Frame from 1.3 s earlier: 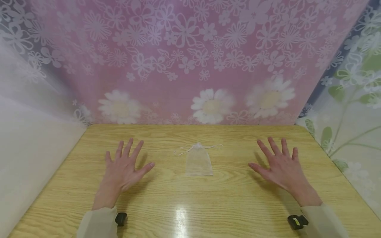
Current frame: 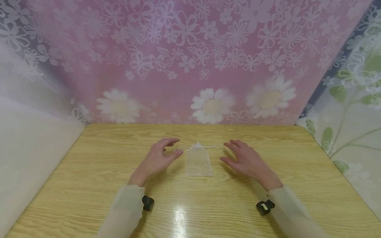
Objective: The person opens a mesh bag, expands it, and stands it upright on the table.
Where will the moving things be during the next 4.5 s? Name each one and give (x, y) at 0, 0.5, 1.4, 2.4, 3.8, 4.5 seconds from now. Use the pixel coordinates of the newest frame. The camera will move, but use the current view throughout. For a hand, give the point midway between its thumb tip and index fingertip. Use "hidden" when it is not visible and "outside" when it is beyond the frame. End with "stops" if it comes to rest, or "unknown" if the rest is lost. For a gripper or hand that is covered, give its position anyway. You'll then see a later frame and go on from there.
sheer white mesh drawstring bag: (198, 161) (198, 161) (198, 161) (197, 155) (200, 148) (199, 148)
left hand: (185, 145) (193, 144) (197, 149) (199, 138) (201, 142) (201, 144)
right hand: (227, 151) (215, 148) (207, 148) (208, 141) (209, 142) (209, 146)

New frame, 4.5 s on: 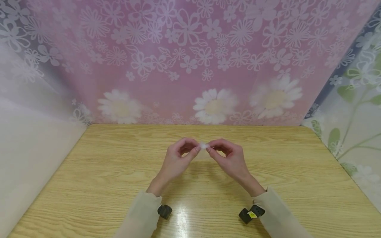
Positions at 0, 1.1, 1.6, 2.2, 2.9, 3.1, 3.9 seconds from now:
left hand: (204, 147) (204, 152) (202, 152) (201, 153) (199, 153) (198, 154) (196, 152)
right hand: (212, 149) (214, 152) (215, 153) (217, 154) stops

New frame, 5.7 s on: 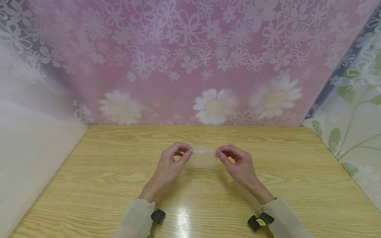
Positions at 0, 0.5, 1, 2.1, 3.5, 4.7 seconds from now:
sheer white mesh drawstring bag: (204, 158) (204, 159) (203, 158) (204, 157) (206, 167) (207, 180)
left hand: (197, 151) (196, 152) (197, 153) (194, 151) (202, 155) (202, 169)
right hand: (221, 153) (221, 154) (222, 153) (221, 152) (219, 154) (218, 165)

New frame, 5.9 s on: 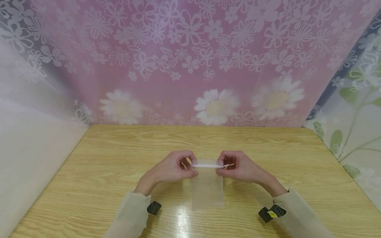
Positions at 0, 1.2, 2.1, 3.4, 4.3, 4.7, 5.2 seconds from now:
sheer white mesh drawstring bag: (207, 184) (202, 170) (203, 166) (205, 162) stops
left hand: (200, 171) (198, 153) (197, 149) (199, 148) (200, 154) (197, 152) (197, 152)
right hand: (222, 170) (218, 152) (219, 159) (222, 155) (222, 155) (224, 158) (224, 160)

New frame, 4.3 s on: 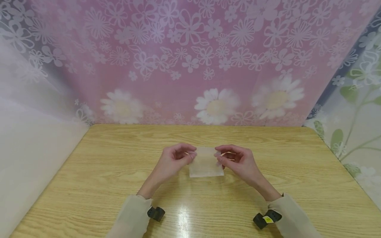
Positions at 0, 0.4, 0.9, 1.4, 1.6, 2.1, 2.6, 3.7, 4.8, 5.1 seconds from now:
sheer white mesh drawstring bag: (206, 162) (205, 161) (205, 162) (204, 158) (205, 157) (206, 160) (204, 160) (204, 165) (201, 174) (202, 174)
left hand: (199, 153) (197, 151) (197, 151) (197, 151) (195, 151) (198, 153) (199, 153) (204, 156) (207, 158) (208, 157)
right hand: (222, 154) (223, 157) (223, 159) (225, 157) (225, 156) (225, 155) (223, 155) (219, 158) (214, 160) (213, 160)

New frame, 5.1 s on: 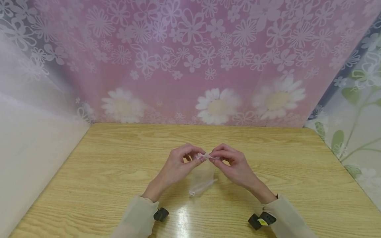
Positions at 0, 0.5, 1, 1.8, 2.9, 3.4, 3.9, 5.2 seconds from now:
sheer white mesh drawstring bag: (203, 174) (203, 169) (205, 166) (208, 157) (205, 161) (207, 160) (206, 158) (205, 162)
left hand: (209, 157) (206, 154) (207, 152) (208, 152) (204, 151) (205, 150) (206, 153) (202, 154)
right hand: (214, 160) (220, 151) (213, 154) (213, 154) (215, 153) (216, 153) (214, 155) (213, 150)

